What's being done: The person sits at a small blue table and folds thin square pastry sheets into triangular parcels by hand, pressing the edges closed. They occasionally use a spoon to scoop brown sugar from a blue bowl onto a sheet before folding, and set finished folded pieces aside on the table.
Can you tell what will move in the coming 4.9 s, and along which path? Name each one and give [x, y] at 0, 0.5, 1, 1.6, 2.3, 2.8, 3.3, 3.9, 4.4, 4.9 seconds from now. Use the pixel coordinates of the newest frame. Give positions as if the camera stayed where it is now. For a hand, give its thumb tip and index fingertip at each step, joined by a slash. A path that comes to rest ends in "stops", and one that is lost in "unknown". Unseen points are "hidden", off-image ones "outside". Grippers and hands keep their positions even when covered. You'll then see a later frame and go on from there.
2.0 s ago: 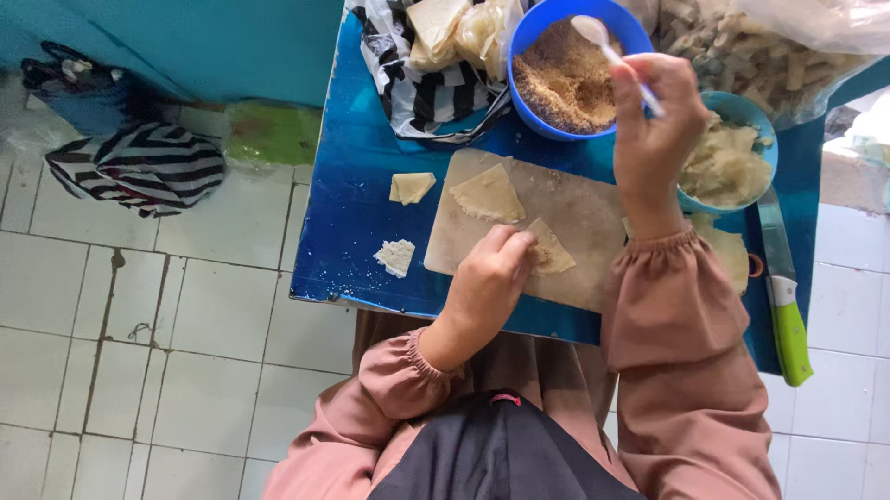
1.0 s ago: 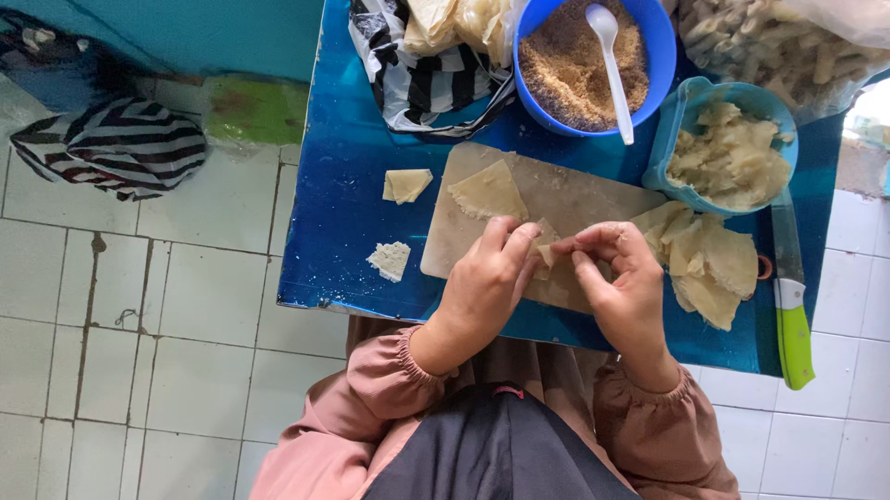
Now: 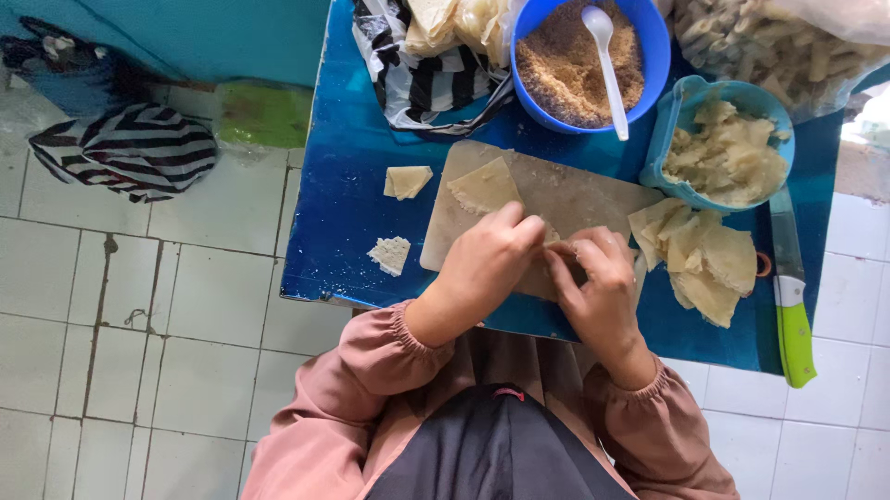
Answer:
white plastic spoon: [609, 69] [609, 69] [609, 69] [609, 69] [609, 69] [609, 74] [637, 74] [707, 93] [597, 262] [603, 264]
thin triangular pastry sheet: [485, 186] [485, 186] [485, 186] [485, 186] [499, 189] [523, 214] [546, 238] [537, 239] stops
left hand: [533, 247]/[529, 242] [527, 246]/[520, 240] [525, 253]/[536, 226] [520, 268]/[533, 228] [487, 190]/[478, 178] [572, 217]/[581, 192] [528, 228]/[530, 206] [519, 227]/[521, 204] [507, 239]/[508, 212] [514, 241]/[516, 210]
right hand: [551, 253]/[555, 249] [552, 247]/[554, 240] [543, 257]/[544, 244] [558, 269]/[552, 236] outside [608, 133]/[614, 90] [643, 73]/[638, 67] [754, 82]/[729, 83] [630, 269]/[613, 255] [637, 267]/[619, 258]

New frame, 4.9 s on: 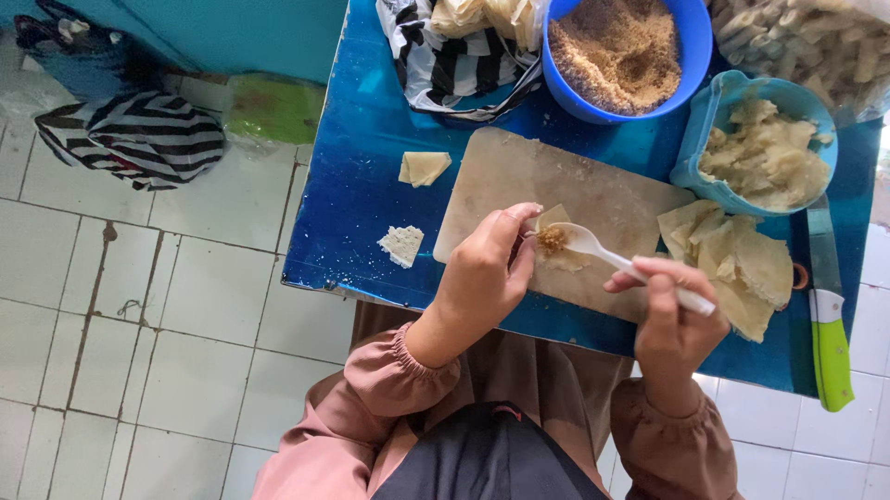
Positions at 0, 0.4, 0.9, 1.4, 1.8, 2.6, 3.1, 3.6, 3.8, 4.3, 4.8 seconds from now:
white plastic spoon: [627, 267] [713, 194] [642, 32] stops
thin triangular pastry sheet: [558, 240] [562, 241] [561, 239] [553, 233] [546, 227] [546, 227] [548, 228] [547, 229] [543, 227] [548, 226] [553, 221]
left hand: [530, 240]/[535, 207] [545, 242]/[548, 214] [550, 244]/[545, 234] [542, 242]/[539, 230] [534, 246]/[536, 212] [525, 254]/[528, 242] [537, 243]/[534, 231] [528, 240]/[519, 235] [530, 236]/[526, 228] [530, 240]/[529, 232] [541, 227]/[550, 208]
right hand: [660, 274]/[641, 264] [763, 203]/[733, 200] [716, 88]/[769, 66] [575, 245]/[583, 238] [556, 241]/[565, 223] [547, 248]/[553, 243] [549, 248]/[553, 245] [552, 255]/[559, 244] [554, 247]/[554, 240] [556, 244]/[558, 232] [555, 240]/[556, 227]

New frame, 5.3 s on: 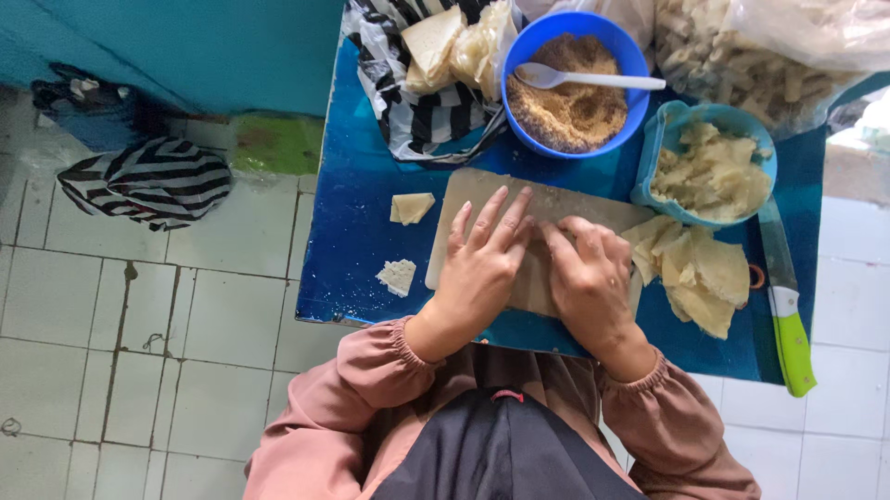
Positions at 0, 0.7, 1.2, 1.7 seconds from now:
thin triangular pastry sheet: [538, 231] [608, 165] hidden hidden
small folded pastry piece: [410, 207] [410, 207] [410, 207] [378, 206]
left hand: [511, 255]/[526, 216] [433, 248]/[422, 206] [407, 229]/[391, 190] [364, 218]/[359, 205]
right hand: [554, 259]/[542, 229] [624, 178]/[628, 172] [738, 152]/[733, 140] [420, 306]/[405, 279]

